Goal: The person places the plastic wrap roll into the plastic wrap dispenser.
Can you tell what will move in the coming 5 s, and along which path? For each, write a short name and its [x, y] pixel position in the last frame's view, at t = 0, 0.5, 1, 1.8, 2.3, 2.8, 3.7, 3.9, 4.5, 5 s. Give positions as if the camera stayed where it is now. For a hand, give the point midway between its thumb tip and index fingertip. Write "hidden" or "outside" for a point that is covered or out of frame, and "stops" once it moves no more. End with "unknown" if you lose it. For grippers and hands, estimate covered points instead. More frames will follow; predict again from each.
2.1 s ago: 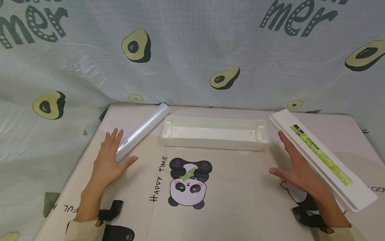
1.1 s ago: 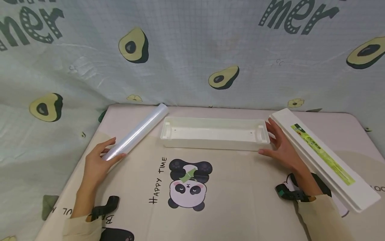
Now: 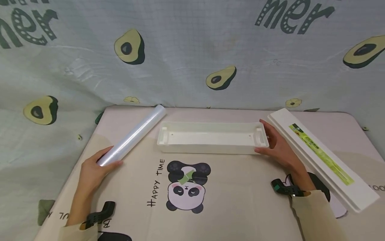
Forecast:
clear plastic wrap roll: [132, 137] [132, 136] [131, 136] [129, 128] [136, 120] [148, 116] [178, 117] [185, 118] [200, 122] [206, 126]
left hand: [114, 154] [114, 153] [112, 151] [108, 146] [113, 137] [123, 132] [148, 126] [154, 126] [168, 127] [175, 128]

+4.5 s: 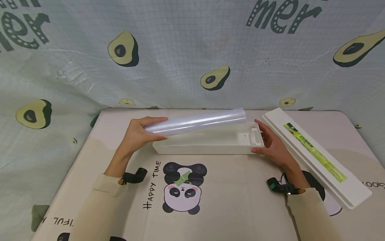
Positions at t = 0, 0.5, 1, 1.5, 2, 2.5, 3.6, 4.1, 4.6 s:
clear plastic wrap roll: [195, 123] [200, 127] [205, 131] [208, 133] [210, 135] stops
left hand: [163, 128] [170, 129] [175, 132] [179, 134] [182, 135] stops

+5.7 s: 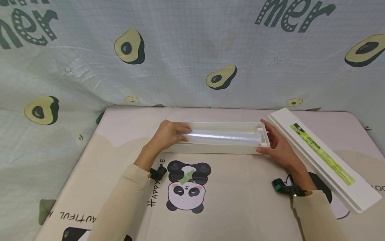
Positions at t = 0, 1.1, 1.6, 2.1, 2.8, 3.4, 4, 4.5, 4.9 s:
left hand: [187, 136] [179, 129] [164, 129] [162, 133] stops
right hand: [256, 135] [257, 135] [257, 135] [257, 135] [257, 136] [262, 134] [301, 145] [340, 161] [358, 170]

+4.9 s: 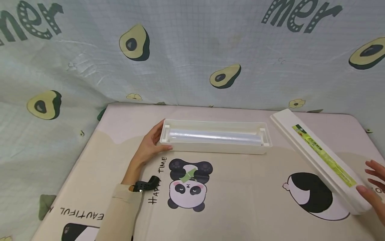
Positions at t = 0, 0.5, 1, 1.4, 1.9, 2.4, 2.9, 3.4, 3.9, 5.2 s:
white dispenser lid with green label: [324, 159] [324, 159] [323, 158] [323, 158] [323, 159] [330, 153] [321, 145] [305, 135] [284, 131] [242, 130]
right hand: [358, 171] [349, 183] [347, 187] [345, 188] [347, 185] [356, 181] [348, 174] [338, 160] [317, 153] [278, 144]

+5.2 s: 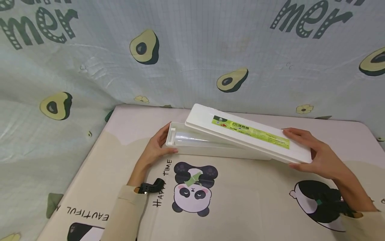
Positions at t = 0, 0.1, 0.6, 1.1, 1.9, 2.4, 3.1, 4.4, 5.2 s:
white dispenser lid with green label: [248, 134] [247, 134] [239, 134] [235, 135] [232, 134] [231, 134] [229, 134] [226, 134] [225, 135]
left hand: [172, 136] [172, 136] [171, 136] [172, 137] [171, 132] [175, 128] [174, 129] [172, 131] [171, 134]
right hand: [285, 149] [283, 148] [274, 146] [270, 146] [265, 144] [264, 144] [265, 140] stops

